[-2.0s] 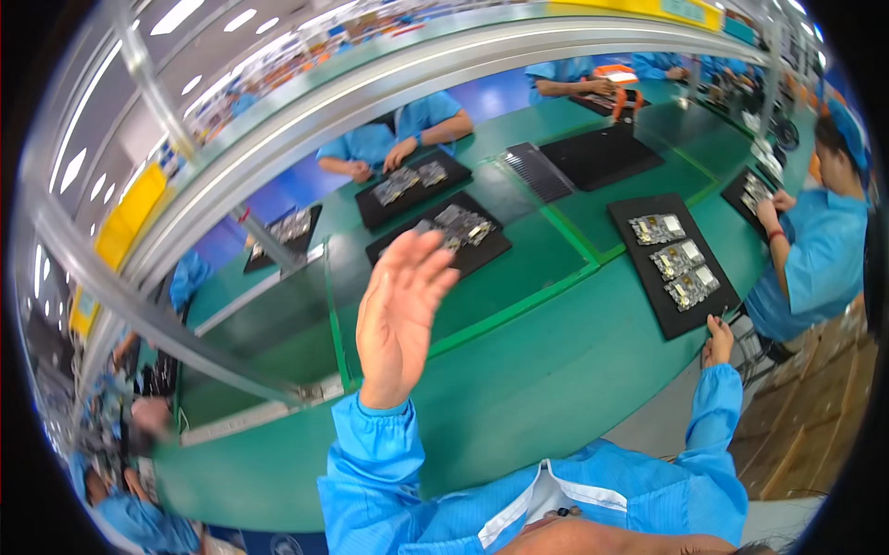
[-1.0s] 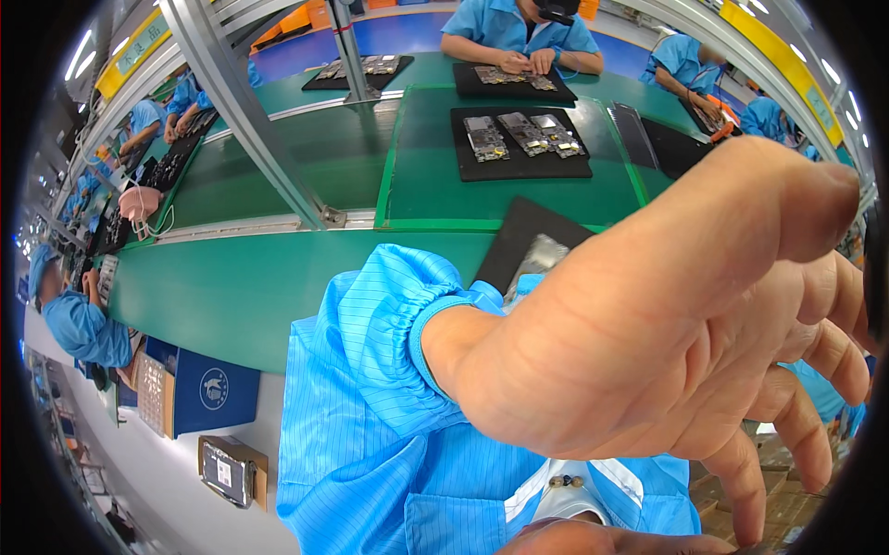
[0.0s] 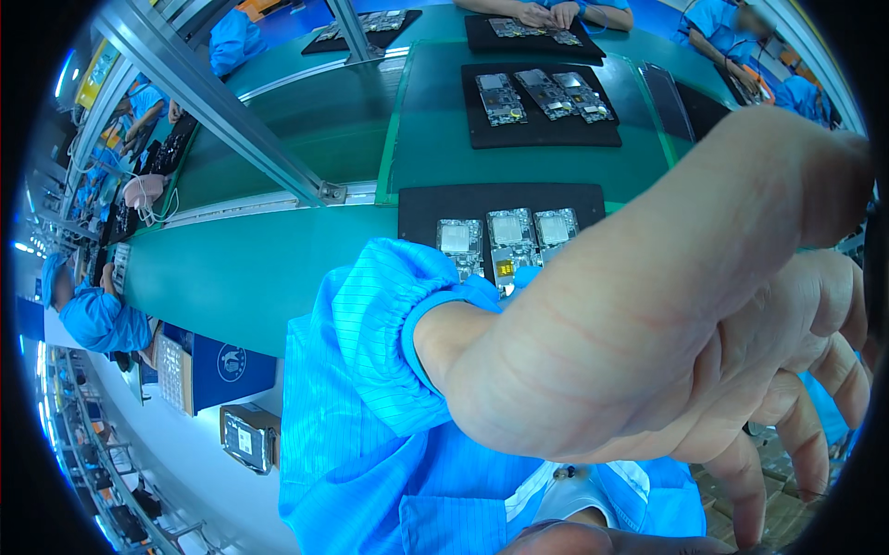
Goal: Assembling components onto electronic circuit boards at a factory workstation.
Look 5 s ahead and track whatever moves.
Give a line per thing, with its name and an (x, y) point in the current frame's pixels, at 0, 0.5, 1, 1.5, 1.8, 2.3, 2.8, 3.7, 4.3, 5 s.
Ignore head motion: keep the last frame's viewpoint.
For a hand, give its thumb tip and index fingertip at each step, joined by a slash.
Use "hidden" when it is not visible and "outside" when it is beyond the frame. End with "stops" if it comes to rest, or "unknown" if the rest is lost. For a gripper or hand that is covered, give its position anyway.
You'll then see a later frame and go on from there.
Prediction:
circuit board with silver shield: (557, 230) (557, 230) (557, 230) (557, 230) (557, 230) (557, 230) (557, 230) (557, 230) (577, 242) (578, 247)
left hand: (795, 284)/(828, 363) (790, 210)/(831, 307) (565, 233)/(564, 218) (562, 256)/(559, 250) (562, 256)/(560, 249) (562, 257)/(561, 251) (562, 258)/(561, 252) (559, 258)/(559, 251) (515, 258)/(513, 249) (521, 256)/(518, 249)
right hand: (640, 297)/(646, 288) (603, 267)/(607, 255) (577, 254)/(580, 237) (579, 250)/(583, 243) (575, 253)/(579, 246) (598, 265)/(592, 245) (598, 284)/(588, 255) (593, 290)/(581, 258) (565, 307)/(548, 271) (560, 291)/(548, 260)

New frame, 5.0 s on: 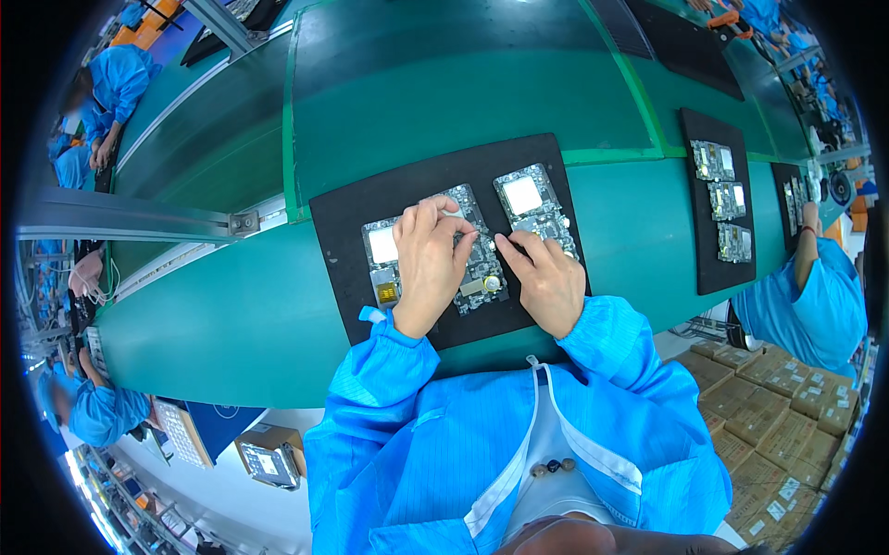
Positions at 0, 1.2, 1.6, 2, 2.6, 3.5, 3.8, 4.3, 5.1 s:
circuit board with silver shield: (471, 254) (471, 254) (471, 254) (471, 254) (471, 254) (471, 254) (471, 254) (460, 249) (480, 229)
left hand: (470, 237)/(465, 231) (467, 235)/(460, 230) (468, 239)/(463, 230) (468, 239)/(463, 234) (469, 241)/(465, 235) (469, 240)/(466, 233) (469, 239)/(466, 233) (377, 261)/(368, 256) (423, 258)/(417, 248)
right hand: (524, 268)/(503, 238) (524, 259)/(501, 231) (520, 263)/(497, 235) (525, 266)/(502, 238) (525, 263)/(503, 233) (518, 264)/(503, 231) (513, 269)/(501, 233) (493, 297)/(464, 270) (475, 277)/(454, 250)

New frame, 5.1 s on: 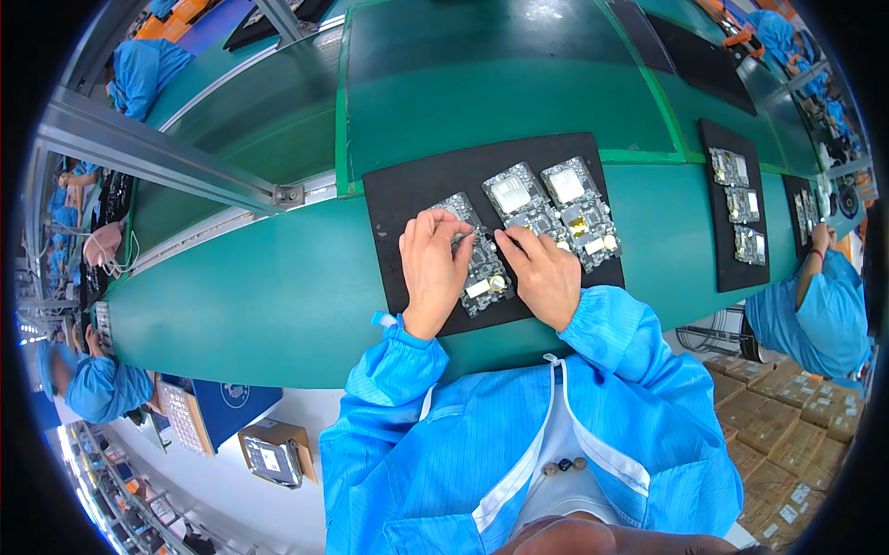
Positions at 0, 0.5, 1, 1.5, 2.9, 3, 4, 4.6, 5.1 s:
black foam tray of circuit boards: (493, 233) (493, 233) (493, 233) (493, 233) (504, 159) (501, 149) (488, 45) stops
black foam tray of circuit boards: (736, 204) (736, 204) (736, 204) (736, 204) (736, 204) (736, 204) (723, 204) (709, 184) (508, 247)
black tweezers: hidden hidden hidden hidden (634, 176) (646, 180) (733, 277) (727, 255) (611, 237)
left hand: (467, 240)/(463, 230) (469, 238)/(465, 233) (471, 243)/(466, 239) (472, 243)/(468, 239) (383, 207)/(389, 198) (388, 194)/(392, 186) (406, 177)/(397, 163) (412, 184)/(404, 174) (416, 210)/(409, 187)
right hand: (517, 261)/(500, 233) (521, 261)/(501, 232) (521, 261)/(501, 235) (515, 267)/(499, 237) (632, 194)/(621, 191) (640, 196)/(631, 192) (738, 271)/(730, 270) (715, 258)/(726, 259) (611, 262)/(610, 212)

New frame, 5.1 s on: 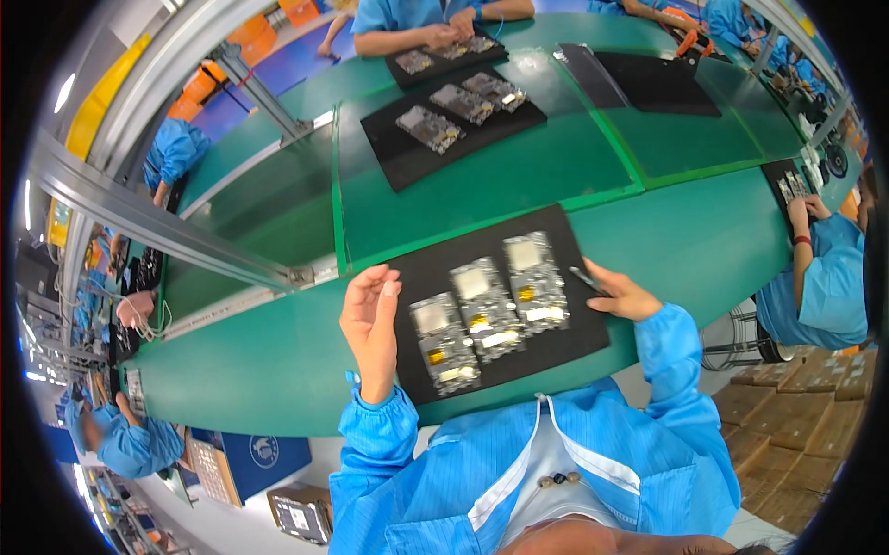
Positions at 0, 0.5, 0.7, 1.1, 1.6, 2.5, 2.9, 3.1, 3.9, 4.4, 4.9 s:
black foam tray of circuit boards: (489, 305) (452, 325) stops
black tweezers: (588, 280) (527, 286) (516, 293) (513, 291) (514, 292) hidden hidden hidden hidden hidden hidden
left hand: (391, 283)/(384, 266) (491, 295)/(484, 286) (491, 298)/(486, 293) (494, 299)/(488, 293) stops
right hand: (590, 304)/(584, 257) (524, 294)/(520, 281) (508, 296)/(505, 284) (503, 295)/(504, 287) (503, 293)/(505, 287) (540, 307)/(518, 287) (539, 307)/(517, 287) (538, 306)/(517, 287) (543, 310)/(516, 288) (540, 307)/(517, 288) (537, 315)/(514, 288)

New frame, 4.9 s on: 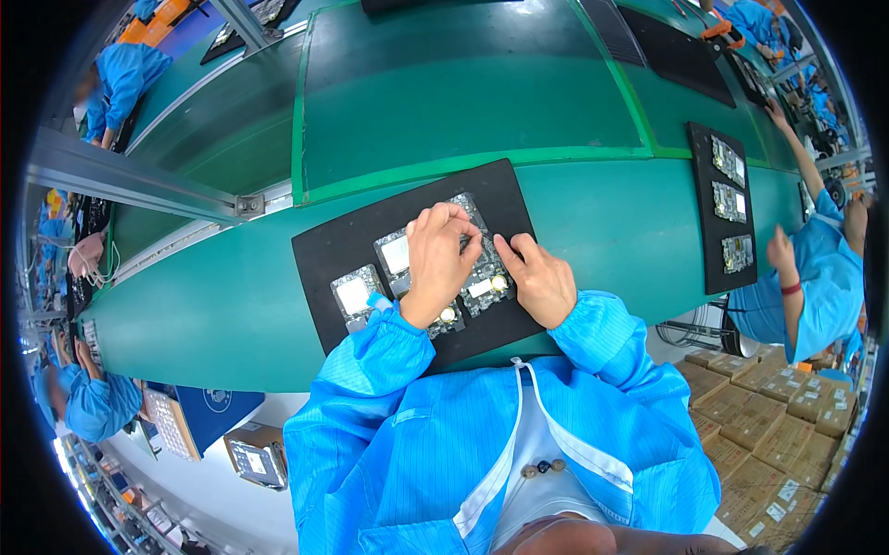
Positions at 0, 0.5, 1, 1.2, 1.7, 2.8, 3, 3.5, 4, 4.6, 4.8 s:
circuit board with silver shield: (481, 255) (481, 255) (466, 251) (466, 249) (484, 231) stops
left hand: (475, 240)/(472, 236) (457, 237)/(454, 229) (423, 268)/(416, 259) (423, 266)/(418, 259) (427, 270)/(423, 264) unknown
right hand: (517, 268)/(497, 235) (526, 262)/(502, 234) (492, 293)/(464, 263) (485, 304)/(456, 277) (487, 295)/(458, 261) (483, 296)/(454, 265) (484, 295)/(455, 264) (475, 298)/(454, 264) (482, 295)/(451, 265) (452, 326)/(421, 297) (448, 327)/(418, 297)

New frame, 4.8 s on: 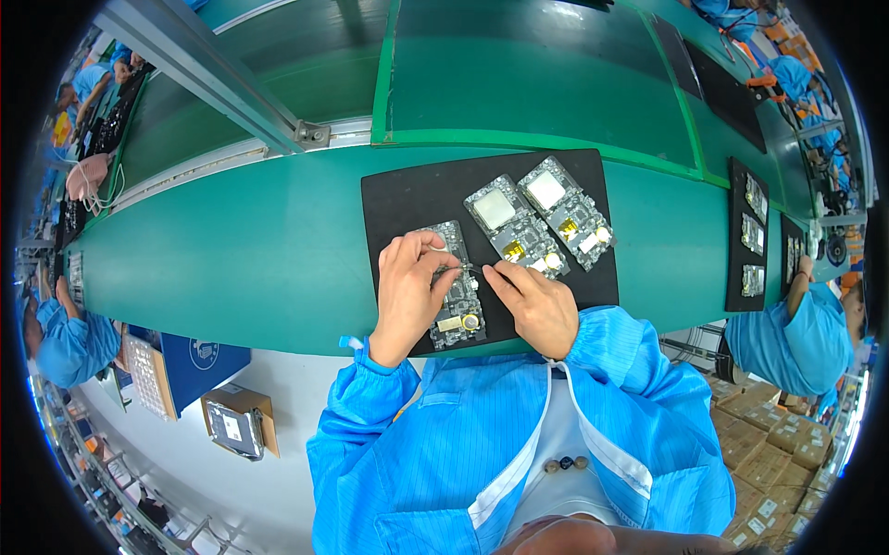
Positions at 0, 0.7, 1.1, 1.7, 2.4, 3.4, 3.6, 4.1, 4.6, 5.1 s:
black foam tray of circuit boards: (489, 253) (489, 253) (489, 253) (489, 253) (489, 253) (523, 142) (512, 76) (550, 26) stops
black tweezers: (475, 268) hidden hidden hidden (493, 262) (656, 212) (701, 254) (719, 296) (732, 315) (733, 298)
left hand: (453, 275)/(450, 265) (454, 274)/(451, 269) (454, 273)/(451, 268) (454, 276)/(452, 271) (417, 269)/(410, 266) (406, 150)/(411, 140) (399, 73)/(408, 72) (586, 207)/(588, 191) (599, 216)/(603, 205) (605, 221)/(610, 211)
right hand: (512, 301)/(490, 265) (513, 303)/(488, 268) (513, 303)/(488, 267) (506, 306)/(485, 271) (527, 290)/(515, 257) (649, 220)/(638, 215) (687, 249)/(694, 244) (713, 291)/(727, 298) (735, 307)/(728, 316) (725, 293)/(731, 301)

